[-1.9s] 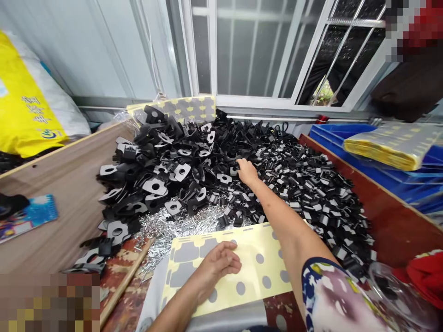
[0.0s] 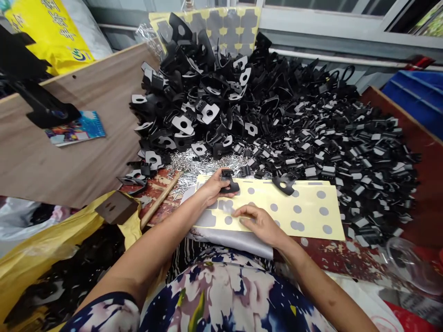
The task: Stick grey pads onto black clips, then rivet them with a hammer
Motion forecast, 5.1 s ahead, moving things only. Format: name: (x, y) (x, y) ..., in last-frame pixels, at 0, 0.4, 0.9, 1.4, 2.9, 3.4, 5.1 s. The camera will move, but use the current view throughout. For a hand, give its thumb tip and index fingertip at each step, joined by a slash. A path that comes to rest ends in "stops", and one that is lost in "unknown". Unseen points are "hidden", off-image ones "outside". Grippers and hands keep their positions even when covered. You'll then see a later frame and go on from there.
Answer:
black plastic clip: (229, 182) (234, 191) (236, 195) (235, 193) (260, 206) (271, 214) hidden
grey adhesive pad: (227, 207) (241, 200) (237, 201) (237, 204) (260, 215) (269, 222) hidden
left hand: (233, 183)/(231, 170) (231, 180)/(237, 178) (233, 182)/(240, 180) (244, 196)/(236, 181) (270, 213)/(264, 192) (279, 209)/(272, 196) (287, 221)/(288, 213)
right hand: (241, 221)/(235, 221) (251, 197)/(254, 189) (248, 197)/(250, 194) (246, 201)/(243, 195) (284, 212)/(276, 209) (285, 219)/(278, 219) unknown

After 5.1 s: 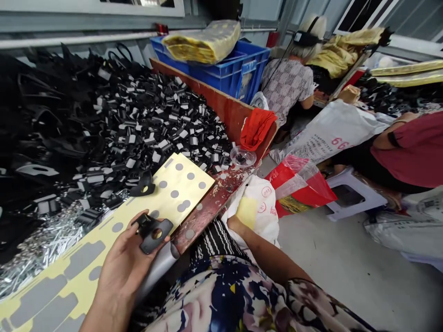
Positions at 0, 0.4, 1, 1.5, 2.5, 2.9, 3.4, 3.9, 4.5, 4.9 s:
black plastic clip: (152, 231) (147, 236) (151, 236) (150, 237) (113, 224) stops
red cloth: (257, 128) (257, 128) (256, 129) (254, 128) (242, 131) stops
left hand: (144, 223)/(147, 214) (134, 229)/(142, 217) (130, 230)/(141, 217) (129, 230)/(142, 217) (111, 234)/(120, 233) (119, 221)/(124, 223) (109, 233)/(119, 233) (171, 245)/(185, 233) (156, 221)/(161, 224) (151, 222)/(155, 227)

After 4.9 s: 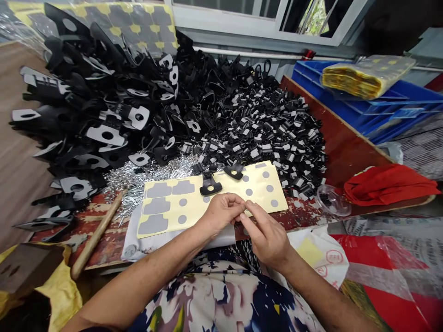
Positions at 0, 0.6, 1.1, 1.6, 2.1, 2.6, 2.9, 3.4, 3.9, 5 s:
black plastic clip: (210, 184) (210, 184) (210, 184) (210, 184) (207, 185) (166, 191) (160, 187) (169, 189) (178, 195) (180, 196)
grey adhesive pad: (183, 187) (183, 187) (183, 187) (183, 187) (183, 187) (183, 187) (183, 187) (192, 201) (187, 201) (187, 203)
left hand: (251, 206)/(246, 210) (245, 209)/(242, 210) (247, 208)/(242, 213) (231, 216)/(232, 220) (200, 230)/(207, 213) (170, 188)/(165, 174) (164, 184)/(157, 173) (161, 179)/(168, 174) (167, 181)/(180, 178) (171, 183)/(183, 181)
right hand: (253, 228)/(240, 217) (261, 212)/(260, 197) (262, 221)/(253, 206) (242, 229)/(232, 219) (221, 186)/(209, 182) (196, 193)/(183, 186) (196, 192)/(187, 186) (199, 190)/(202, 182) (196, 192)/(197, 189) (199, 195)/(197, 191)

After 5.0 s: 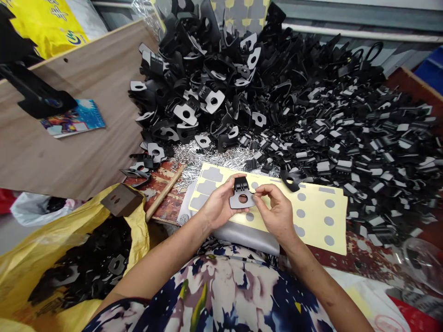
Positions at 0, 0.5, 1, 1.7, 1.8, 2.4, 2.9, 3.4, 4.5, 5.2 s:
black plastic clip: (289, 181) (289, 181) (289, 181) (242, 198) (226, 175) (230, 176) (235, 192) (239, 191) (233, 202) hidden
black plastic clip: (241, 193) (239, 192) (246, 210) hidden hidden hidden hidden hidden hidden hidden
grey adhesive pad: (242, 199) (240, 204) (244, 220) hidden hidden hidden hidden hidden hidden hidden
grey adhesive pad: (202, 203) (202, 203) (202, 203) hidden hidden hidden (240, 203) (238, 200) (236, 212) hidden
left hand: (236, 177)/(245, 177) (248, 194)/(239, 181) (248, 219)/(254, 198) (249, 200)/(253, 180) (233, 182)/(233, 165) (231, 178)/(233, 168) (225, 176)/(237, 174) (229, 178)/(239, 176) (247, 216)/(243, 192) (248, 187)/(252, 185)
right hand: (256, 196)/(256, 192) (251, 201)/(248, 193) (256, 208)/(248, 200) (252, 190)/(240, 178) (242, 194)/(233, 185) (194, 246)/(182, 239) (252, 199)/(252, 202) (251, 196)/(250, 197) (246, 208)/(239, 198) (289, 127)/(281, 127)

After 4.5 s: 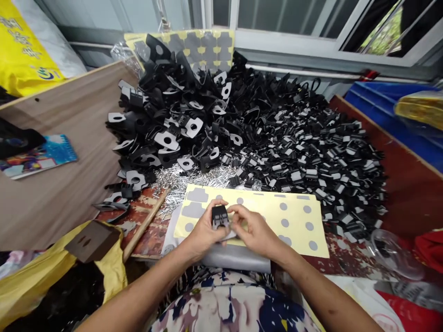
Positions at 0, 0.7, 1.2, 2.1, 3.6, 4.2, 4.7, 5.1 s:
black plastic clip: hidden hidden (210, 183) (226, 204) (220, 209) (217, 220) (161, 223) (161, 223)
yellow sheet of grey pads: (253, 219) (253, 219) (253, 219) (253, 219) (253, 219) (253, 219) (253, 219) (286, 228)
grey adhesive pad: (193, 210) (193, 210) (193, 210) (226, 213) (224, 218) (215, 228) (156, 227) (156, 227)
left hand: (234, 234)/(228, 210) (232, 205)/(236, 202) (213, 186)/(209, 171) (216, 190)/(225, 189) (227, 206)/(215, 197) (224, 218)/(231, 195) (221, 217)/(226, 211) (230, 231)/(237, 215)
right hand: (233, 226)/(226, 217) (262, 146)/(256, 146) (218, 223)/(207, 219) (238, 207)/(240, 206) (236, 211)/(240, 195) (246, 197)/(241, 203) (251, 130)/(251, 130) (253, 183)/(252, 183)

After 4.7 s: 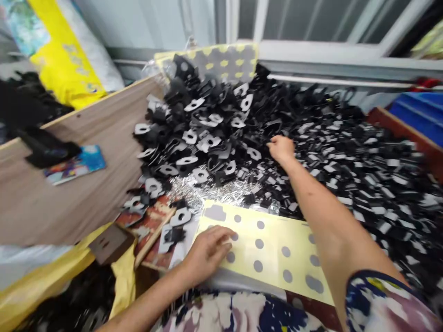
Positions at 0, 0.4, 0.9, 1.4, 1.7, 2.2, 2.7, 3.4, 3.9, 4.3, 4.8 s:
black plastic clip: (170, 237) (170, 237) (180, 226) (181, 230) (187, 202) hidden hidden hidden hidden hidden hidden
black plastic clip: (180, 214) (180, 214) (182, 217) (182, 220) (185, 192) hidden hidden hidden hidden hidden hidden
black plastic clip: hidden (257, 206) (257, 239) (251, 229) (246, 234) (245, 233) (228, 257) (222, 241) (223, 239) (219, 239) (224, 243)
yellow sheet of grey pads: (267, 247) (307, 271) (309, 247) stops
grey adhesive pad: (165, 240) (165, 240) (175, 227) (185, 215) (190, 208) hidden hidden hidden hidden hidden hidden
grey adhesive pad: (215, 213) (215, 213) (215, 213) (215, 213) (215, 213) (215, 213) (215, 213) (227, 220) (232, 247) (228, 252) (226, 252)
left hand: (231, 245)/(237, 238) (239, 265)/(249, 247) (182, 215)/(185, 213) (179, 228)/(183, 217) (181, 196)/(187, 203) (240, 227)/(238, 205) (234, 261)/(244, 234) (228, 243)/(231, 224) (220, 225)/(229, 217) (213, 221)/(223, 216) (217, 225)/(228, 220)
right hand: (270, 145)/(269, 145) (270, 211)/(268, 210) (267, 245)/(265, 247) (265, 237)/(263, 239) (259, 241)/(259, 241) (260, 246)/(251, 247) (249, 227)/(238, 219) (242, 227)/(245, 207) (241, 240)/(245, 229) (242, 244)/(242, 235) (240, 242)/(241, 233)

